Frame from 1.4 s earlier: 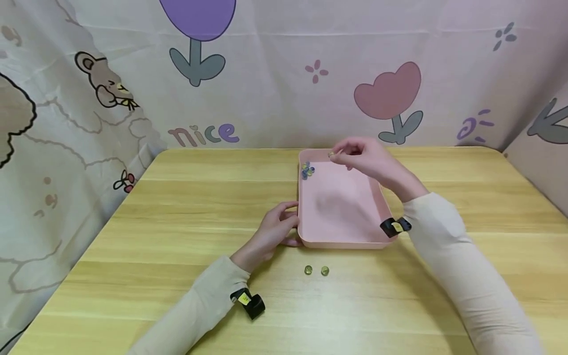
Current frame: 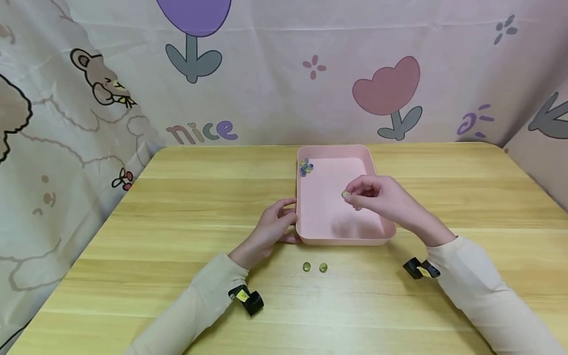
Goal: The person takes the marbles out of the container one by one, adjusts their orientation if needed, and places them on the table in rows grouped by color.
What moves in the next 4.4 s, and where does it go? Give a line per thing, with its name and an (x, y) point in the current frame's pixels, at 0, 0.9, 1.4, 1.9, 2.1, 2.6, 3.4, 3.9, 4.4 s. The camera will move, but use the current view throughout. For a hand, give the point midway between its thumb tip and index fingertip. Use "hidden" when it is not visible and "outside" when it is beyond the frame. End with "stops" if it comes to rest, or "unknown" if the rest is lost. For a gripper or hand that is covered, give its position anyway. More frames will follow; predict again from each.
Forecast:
yellow glass marble: (345, 195) (341, 210) (345, 219) (345, 229) (346, 234) (340, 263) stops
right hand: (341, 199) (339, 214) (342, 225) (342, 233) (343, 239) (339, 269) stops

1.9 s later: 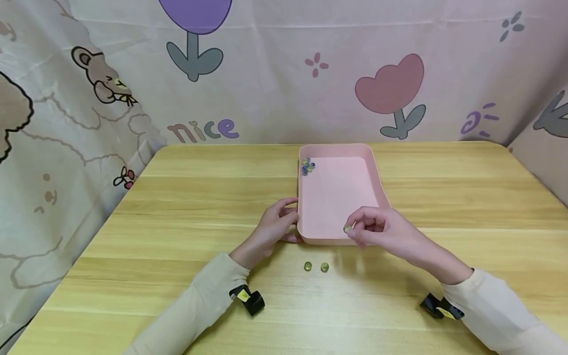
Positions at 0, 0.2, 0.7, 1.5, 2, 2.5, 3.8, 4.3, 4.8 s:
yellow glass marble: (347, 229) (348, 234) (342, 263) stops
right hand: (344, 233) (345, 239) (341, 270) (336, 274) (336, 272) (337, 271) (347, 276) (360, 259) (349, 205)

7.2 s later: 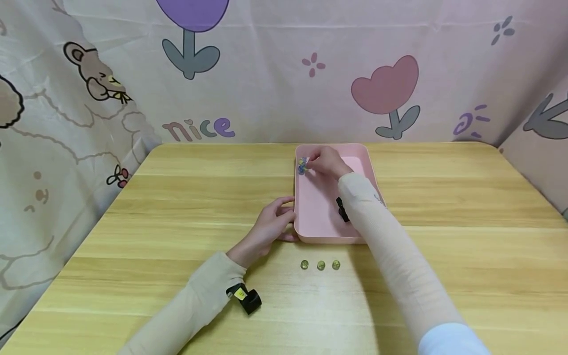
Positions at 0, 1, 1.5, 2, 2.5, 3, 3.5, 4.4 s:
yellow glass marble: (305, 170) (307, 170) (310, 166) (312, 158) (319, 155) (329, 175) (334, 180) (343, 205)
right hand: (303, 165) (302, 170) (307, 166) (308, 158) (315, 157) (325, 177) (331, 182) (339, 208)

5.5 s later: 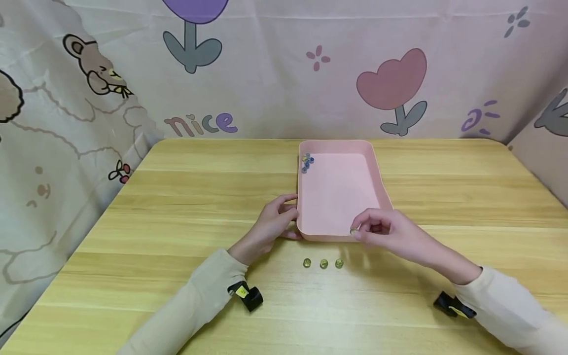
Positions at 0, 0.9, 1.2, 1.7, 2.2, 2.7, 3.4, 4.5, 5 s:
yellow glass marble: (353, 233) (354, 262) stops
right hand: (351, 236) (351, 267) (349, 268) (348, 269) (348, 271) (351, 270) (351, 270) (377, 269) (359, 201)

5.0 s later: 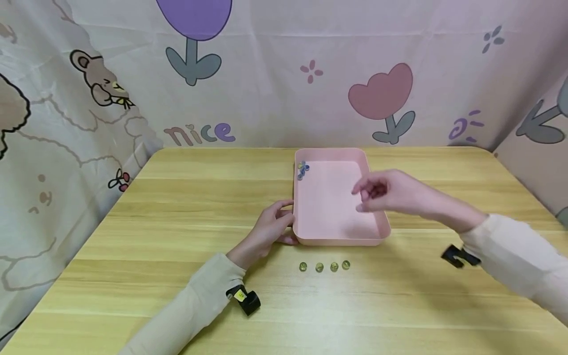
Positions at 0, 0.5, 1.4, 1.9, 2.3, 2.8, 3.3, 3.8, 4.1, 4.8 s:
yellow glass marble: (300, 166) (300, 166) (300, 166) hidden hidden hidden (301, 164) (306, 159) (306, 157) (321, 161)
right hand: (351, 203) (318, 156) (303, 156) (296, 166) (296, 167) (295, 170) (296, 164) (301, 159) (302, 157) (316, 163)

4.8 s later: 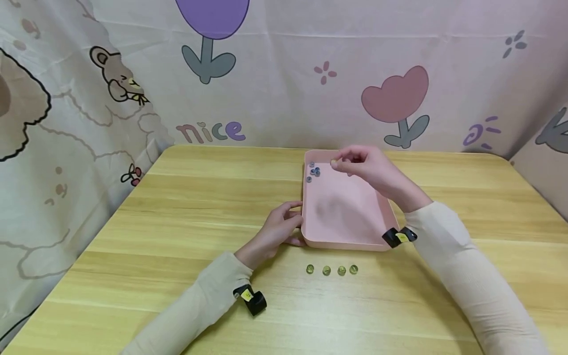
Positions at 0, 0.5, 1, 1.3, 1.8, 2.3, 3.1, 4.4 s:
yellow glass marble: (334, 163) (341, 179) (347, 193) (348, 202) (355, 220) (361, 234) (372, 250) (368, 268)
right hand: (328, 164) (338, 182) (343, 195) (344, 205) (351, 224) (358, 237) (368, 254) (364, 273)

